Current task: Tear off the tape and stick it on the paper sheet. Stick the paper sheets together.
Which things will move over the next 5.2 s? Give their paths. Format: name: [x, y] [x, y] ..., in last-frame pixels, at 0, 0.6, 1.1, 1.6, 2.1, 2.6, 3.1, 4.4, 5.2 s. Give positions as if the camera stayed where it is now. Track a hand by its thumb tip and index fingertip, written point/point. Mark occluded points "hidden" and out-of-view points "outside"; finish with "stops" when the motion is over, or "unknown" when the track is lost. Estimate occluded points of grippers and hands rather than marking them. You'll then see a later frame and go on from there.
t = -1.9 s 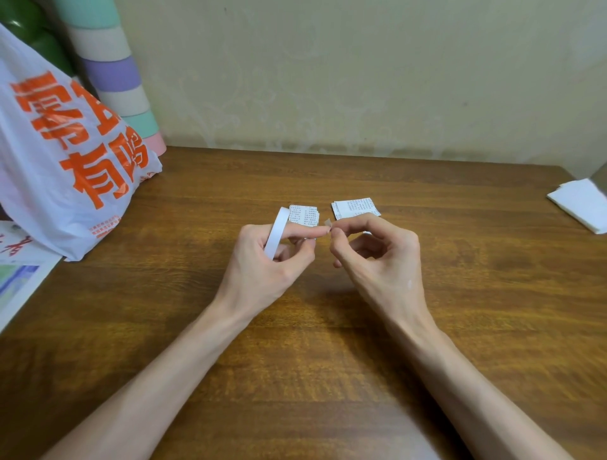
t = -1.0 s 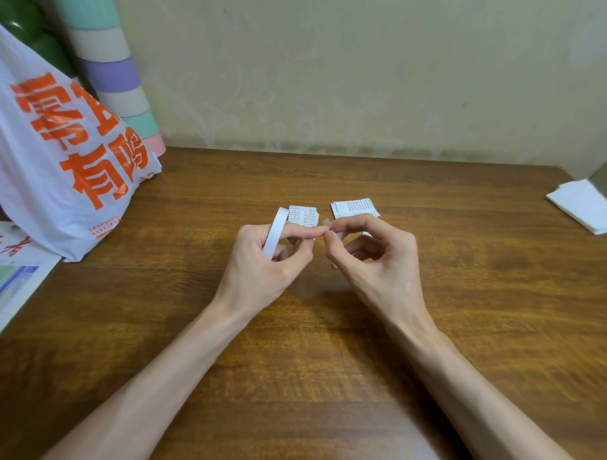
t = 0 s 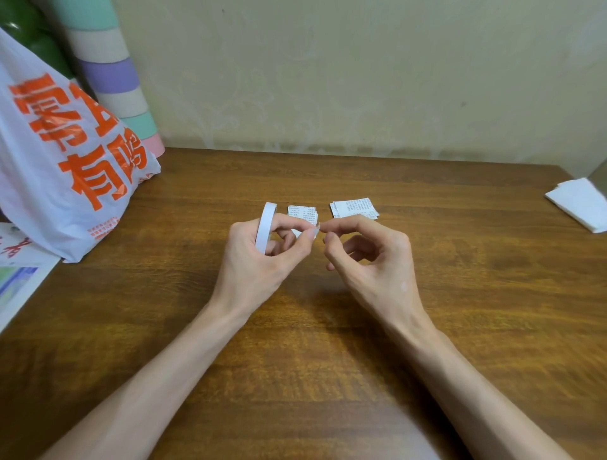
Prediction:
white tape roll: [266, 227] [269, 229] [271, 230] [274, 232] [274, 232] [277, 234] [269, 230] [276, 237] [272, 235]
white tape backing strip: hidden hidden hidden hidden hidden hidden [330, 227] [373, 238] [375, 237]
right hand: [329, 237]/[324, 234] [324, 239]/[329, 229] [326, 235]/[330, 232] [332, 240]/[328, 234] [330, 239]/[327, 232] [334, 239]/[332, 237] [340, 234]/[343, 236] [379, 238]/[381, 235] [380, 233]/[380, 230]

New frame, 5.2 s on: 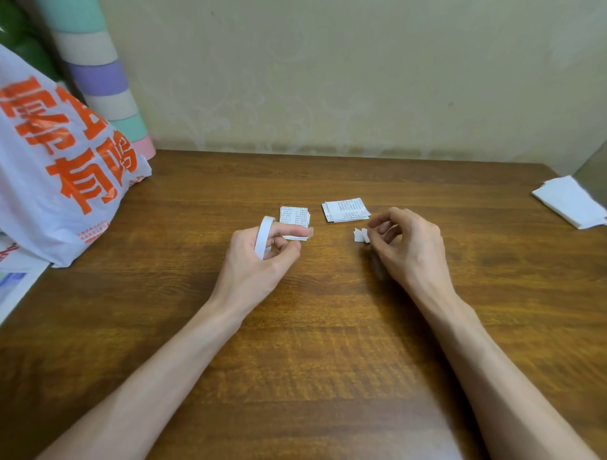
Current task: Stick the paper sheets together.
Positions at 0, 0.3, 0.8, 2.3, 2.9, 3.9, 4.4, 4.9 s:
white tape roll: [264, 236] [251, 229] [238, 223] [253, 225] [252, 226] [253, 227] [254, 227] [258, 231]
small translucent tape piece: [309, 231] [294, 224] [279, 214] [300, 227] [305, 226] stops
small printed paper sheet: [295, 219] [295, 219] [293, 224] [299, 269] stops
left hand: [296, 242]/[311, 234] [281, 233]/[295, 225] [268, 224]/[280, 213] [285, 233]/[300, 232] [286, 233]/[302, 228] [287, 234]/[303, 228] [288, 233]/[306, 226] [284, 237]/[303, 215]
right hand: [371, 233]/[371, 229] [325, 230]/[326, 222] [295, 228]/[301, 222] [312, 241]/[299, 224] [315, 234]/[310, 227] [317, 233]/[314, 231] [320, 228]/[318, 231] [315, 227]/[317, 232]

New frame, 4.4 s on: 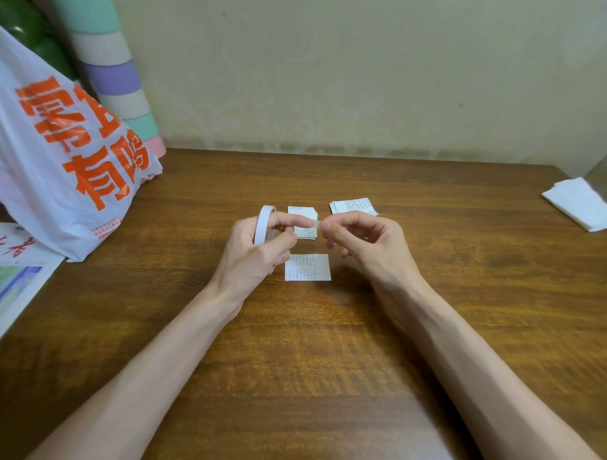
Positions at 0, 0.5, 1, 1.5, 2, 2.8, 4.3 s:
white tape roll: [264, 225] [267, 229] [258, 227] [263, 235] [267, 238] [267, 238] [265, 230]
small translucent tape piece: [318, 224] [317, 223] [323, 221] [324, 225] [322, 255] [315, 255] [312, 236]
left hand: [297, 231]/[315, 224] [293, 235]/[311, 214] [289, 238]/[296, 215] [302, 264]/[302, 244] [313, 268]/[303, 253] [314, 269]/[308, 245] [308, 242]/[309, 241]
right hand: [328, 227]/[326, 230] [324, 226]/[325, 230] [330, 224]/[331, 228] [347, 203]/[328, 233] [336, 225]/[325, 260] [330, 225]/[317, 261] [320, 233]/[320, 241]

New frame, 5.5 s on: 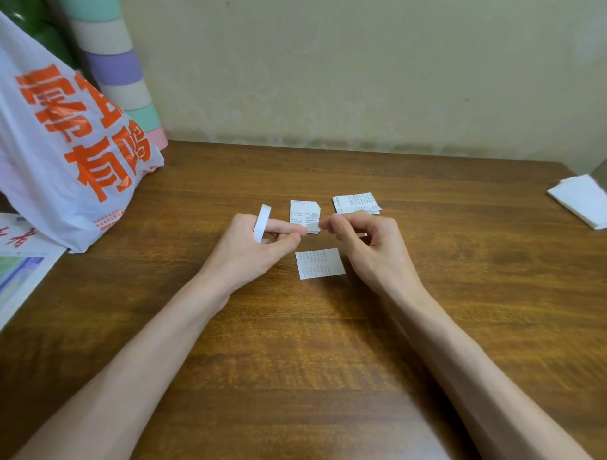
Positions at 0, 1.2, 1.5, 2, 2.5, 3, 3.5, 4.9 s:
white tape roll: [262, 223] [270, 232] [270, 232] [276, 234] [277, 236] [275, 235] [275, 236] [266, 232]
small translucent tape piece: [318, 228] [318, 258] [318, 256] [317, 257] [317, 258] [320, 257] hidden hidden
left hand: [298, 233]/[307, 229] [316, 265]/[306, 248] [314, 265]/[306, 248] [314, 267]/[315, 251] [314, 265]/[313, 257] [315, 264]/[313, 257] [313, 265]/[314, 255] [313, 266]/[309, 247]
right hand: [337, 214]/[322, 225] [331, 241]/[321, 258] [333, 241]/[322, 257] [333, 241]/[322, 259] [334, 242]/[323, 259] [348, 238]/[340, 258] [314, 249]/[325, 241] [324, 239]/[327, 245]

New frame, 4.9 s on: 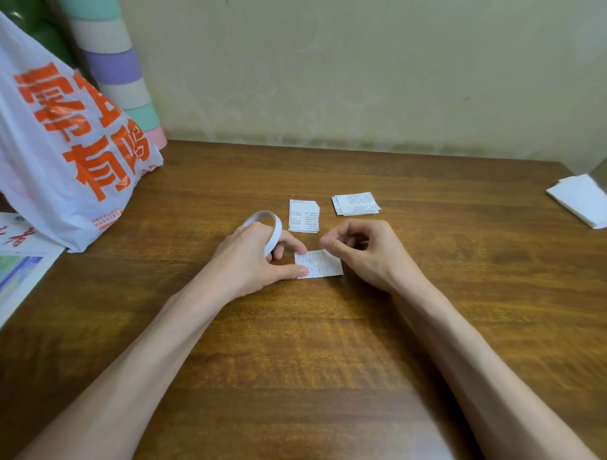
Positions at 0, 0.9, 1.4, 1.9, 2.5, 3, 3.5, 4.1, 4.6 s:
white tape roll: [265, 231] [268, 229] [267, 232] [265, 232] [246, 212] [256, 215] [261, 221] [254, 218] [262, 224]
small printed paper sheet: [304, 215] [304, 215] [304, 215] [304, 215] [304, 216] [312, 232] [320, 252] [317, 263] [317, 265]
left hand: [312, 265]/[308, 246] [311, 269]/[302, 256] [311, 267]/[304, 250] [310, 270]/[304, 252] [283, 217]/[283, 212] [300, 228]/[292, 223] [300, 234]/[297, 237] [284, 229]/[290, 222] [297, 245]/[298, 232]
right hand: [323, 238]/[326, 245] [323, 253]/[324, 252] [314, 243]/[322, 240] [326, 222]/[323, 221] [306, 220]/[311, 207] [320, 229]/[326, 230] [332, 235]/[336, 243] [328, 246]/[330, 244] [327, 250]/[328, 246]

